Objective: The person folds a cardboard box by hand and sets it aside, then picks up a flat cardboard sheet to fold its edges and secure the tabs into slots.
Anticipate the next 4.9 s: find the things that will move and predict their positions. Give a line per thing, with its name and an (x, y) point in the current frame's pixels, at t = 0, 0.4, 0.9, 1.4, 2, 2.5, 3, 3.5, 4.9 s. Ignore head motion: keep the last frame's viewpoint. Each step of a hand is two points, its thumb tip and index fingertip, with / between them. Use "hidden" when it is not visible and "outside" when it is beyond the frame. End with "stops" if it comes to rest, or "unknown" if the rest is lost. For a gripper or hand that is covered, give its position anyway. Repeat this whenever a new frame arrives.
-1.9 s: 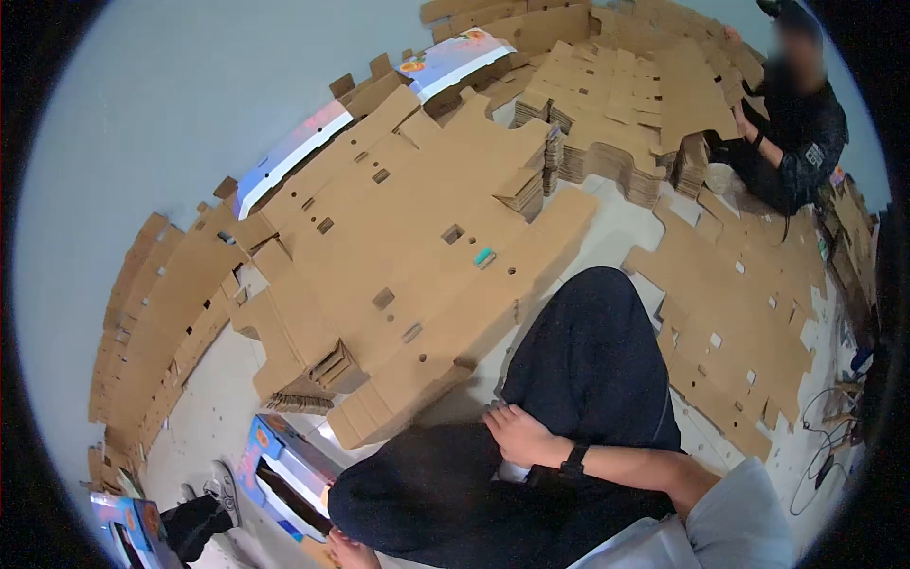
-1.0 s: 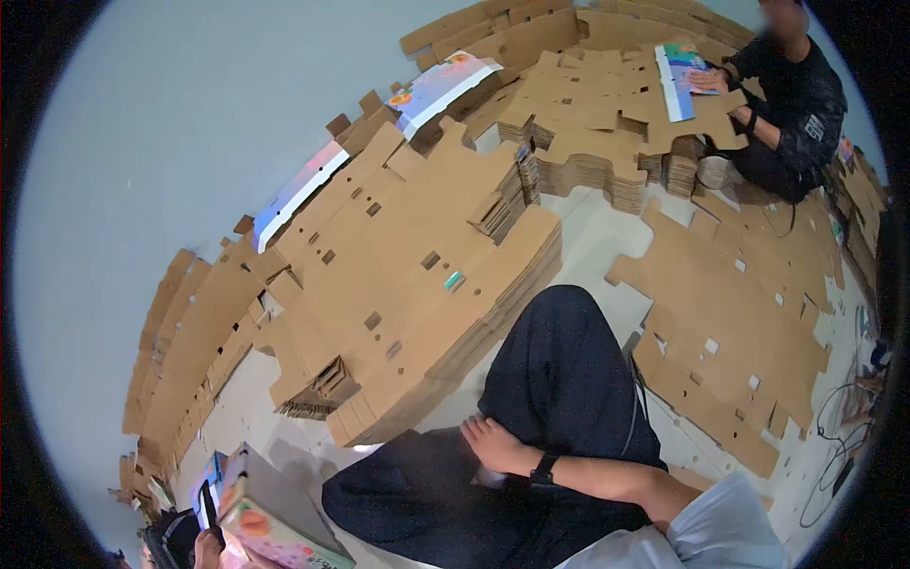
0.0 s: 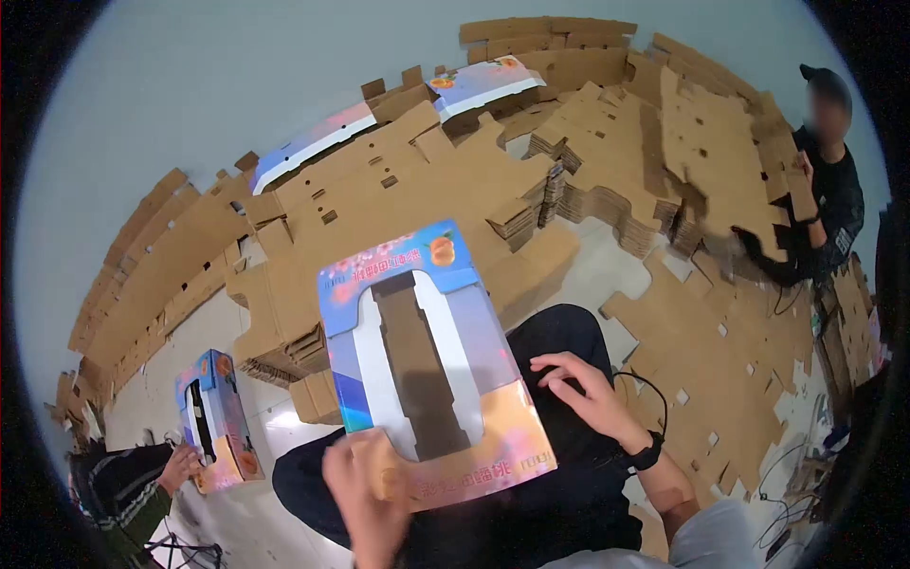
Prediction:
peach-printed cardboard box: (424, 363) (426, 378) (440, 407) (447, 434) (441, 436) (432, 427) (434, 438) stops
left hand: (400, 473)/(378, 446) (371, 454)/(362, 452) (375, 492)/(379, 496) (412, 528)/(409, 534) (378, 484)/(367, 465) (383, 468)/(348, 435) (379, 469)/(346, 438) (377, 469)/(348, 440) (382, 481)/(355, 459)
right hand: (553, 385)/(541, 362) (515, 399)/(517, 398) (544, 409)/(548, 416) (552, 449)/(565, 456) (494, 379)/(495, 344) (488, 355)/(485, 344) (484, 350)/(495, 351) (511, 350)/(494, 320) (427, 446)/(403, 432)

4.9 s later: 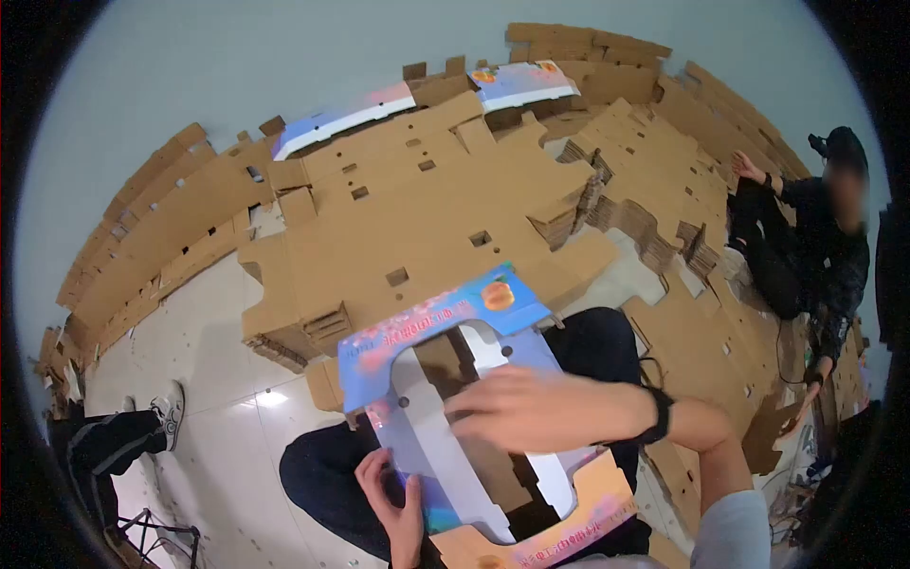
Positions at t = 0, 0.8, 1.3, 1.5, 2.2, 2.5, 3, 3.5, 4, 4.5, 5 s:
peach-printed cardboard box: (476, 438) (501, 433) (498, 427) (494, 425) (498, 428) (509, 388) (515, 373) (430, 203) (436, 225) (436, 227) (439, 210)
left hand: (415, 480)/(387, 455) (445, 557)/(445, 567) (464, 502)/(460, 491) (478, 494)/(471, 483) (351, 550)/(343, 532) (321, 510)/(316, 502) (349, 529)/(348, 523) (153, 460)/(129, 422) (384, 388)/(374, 354) (366, 401)/(333, 357) (378, 400)/(359, 351)
right hand: (492, 442)/(467, 427) (603, 461)/(607, 463) (579, 448)/(562, 441) (554, 448)/(555, 437) (656, 371)/(645, 365) (678, 349)/(668, 348) (680, 364)/(668, 361) (497, 331)/(484, 323) (449, 342)/(435, 350) (585, 252)/(585, 231) (591, 241)/(585, 233)

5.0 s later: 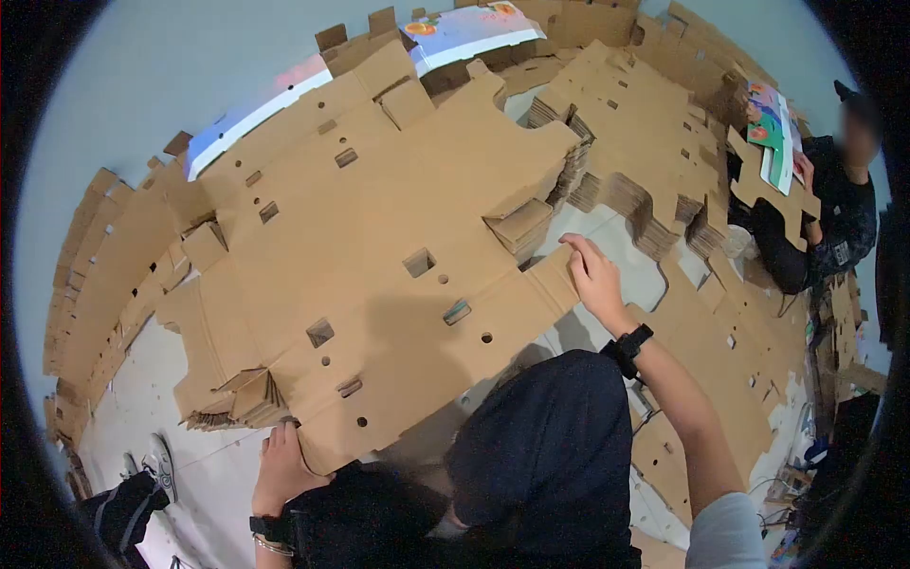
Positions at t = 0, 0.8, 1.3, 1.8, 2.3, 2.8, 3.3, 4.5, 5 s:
peach-printed cardboard box: (348, 249) (331, 273) (307, 280) (295, 277) (315, 271) (329, 270) (331, 266) (338, 252) (341, 259)
left hand: (331, 479)/(298, 429) (324, 468)/(294, 425) (331, 471)/(295, 420) (316, 453)/(297, 426) (307, 451)/(292, 425) (325, 462)/(294, 415) (327, 470)/(298, 424) stops
right hand: (576, 253)/(567, 241) (560, 257)/(560, 212) (223, 403)/(219, 367) (268, 411)/(245, 405) (269, 420)/(245, 399) (275, 418)/(243, 397) (539, 239)/(533, 228) (524, 262)/(542, 257) (563, 248)/(560, 202)

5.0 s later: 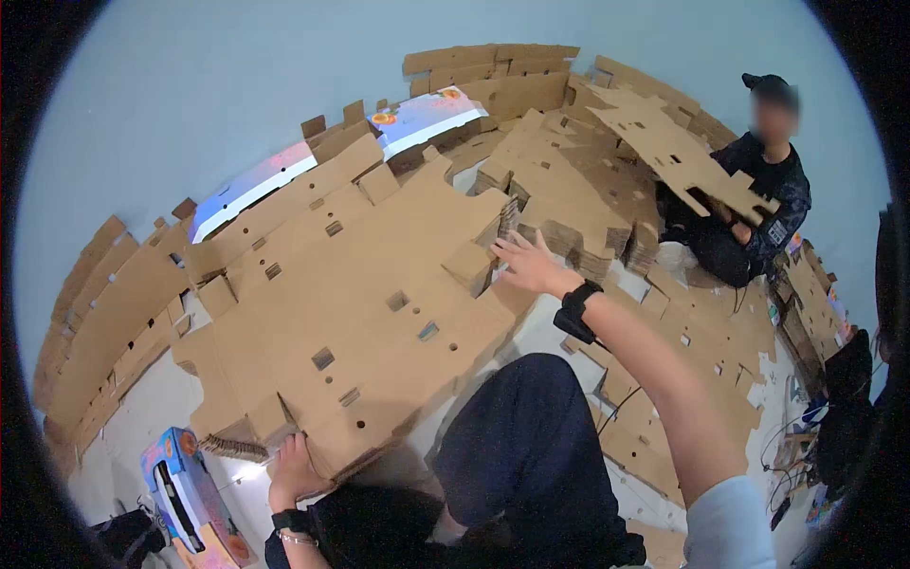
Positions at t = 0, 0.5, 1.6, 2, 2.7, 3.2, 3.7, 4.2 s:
right hand: (501, 277)/(496, 245) (479, 217)/(490, 195) (484, 222)/(496, 203) (483, 217)/(497, 199) (462, 209)/(472, 198) (465, 173)/(474, 184) (457, 250)/(456, 255) (482, 275)/(476, 258)

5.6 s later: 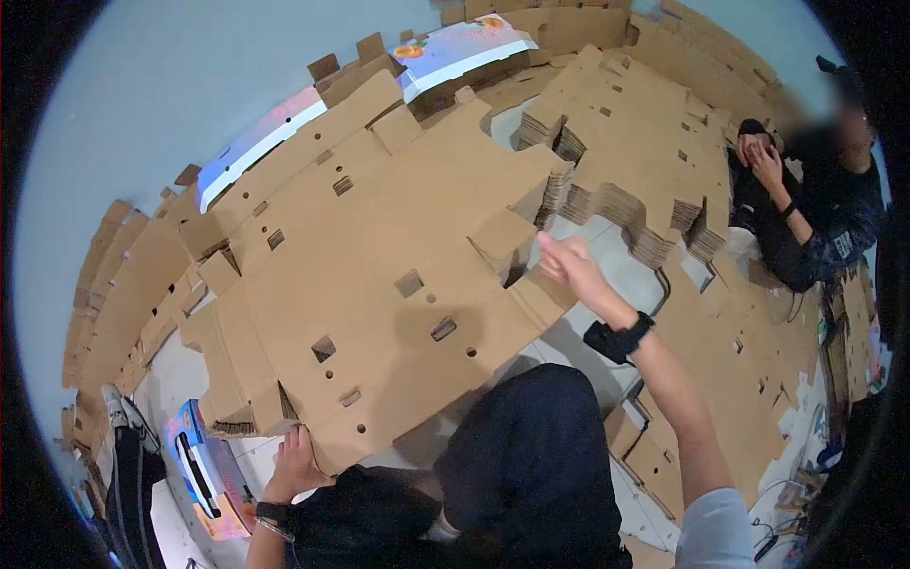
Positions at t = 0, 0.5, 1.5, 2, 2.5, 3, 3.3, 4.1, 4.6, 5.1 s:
peach-printed cardboard box: (348, 273) (348, 272) (347, 269) (344, 268) (339, 273) (334, 276) (325, 280) (326, 284) stops
right hand: (547, 233)/(573, 267) (558, 229)/(582, 265) (539, 245)/(561, 275) (573, 385)/(627, 405) (316, 413)/(337, 441) (302, 408)/(330, 432) (303, 408)/(327, 431) (305, 389)/(339, 420) (366, 370)/(395, 403) (431, 314)/(436, 312)

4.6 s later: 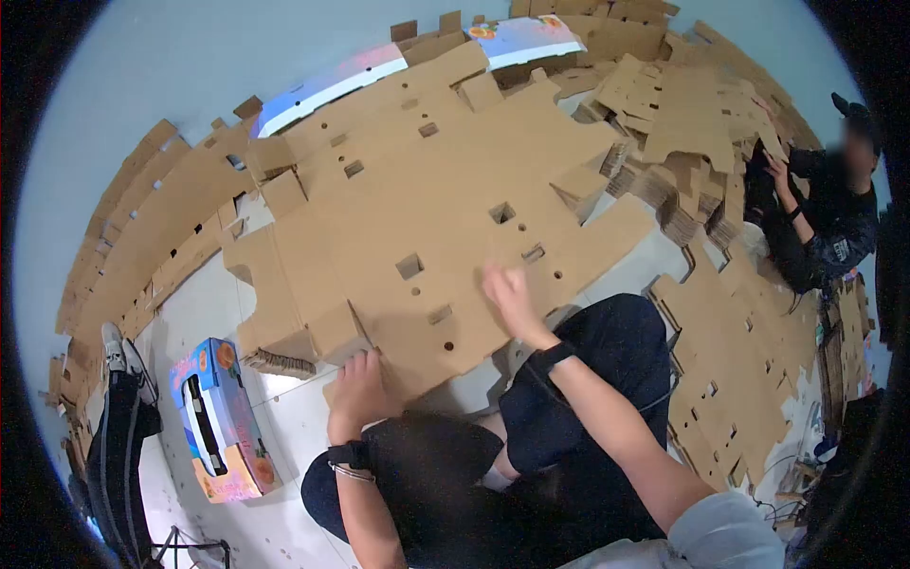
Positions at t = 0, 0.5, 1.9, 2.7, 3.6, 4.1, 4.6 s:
peach-printed cardboard box: (434, 202) (429, 200) (421, 200) (415, 206) (430, 197) (420, 199) (423, 199)
left hand: (399, 413)/(373, 354) (396, 410)/(373, 353) (396, 396)/(368, 356) (381, 401)/(351, 362) (341, 411)/(335, 407) (342, 413)/(336, 407) (334, 415)/(332, 397)
right hand: (487, 263)/(508, 300) (534, 230)/(533, 233) (427, 286)/(459, 320) (403, 314)/(431, 339) (339, 361)/(358, 387) (281, 436)/(326, 444) (301, 403)/(320, 423)

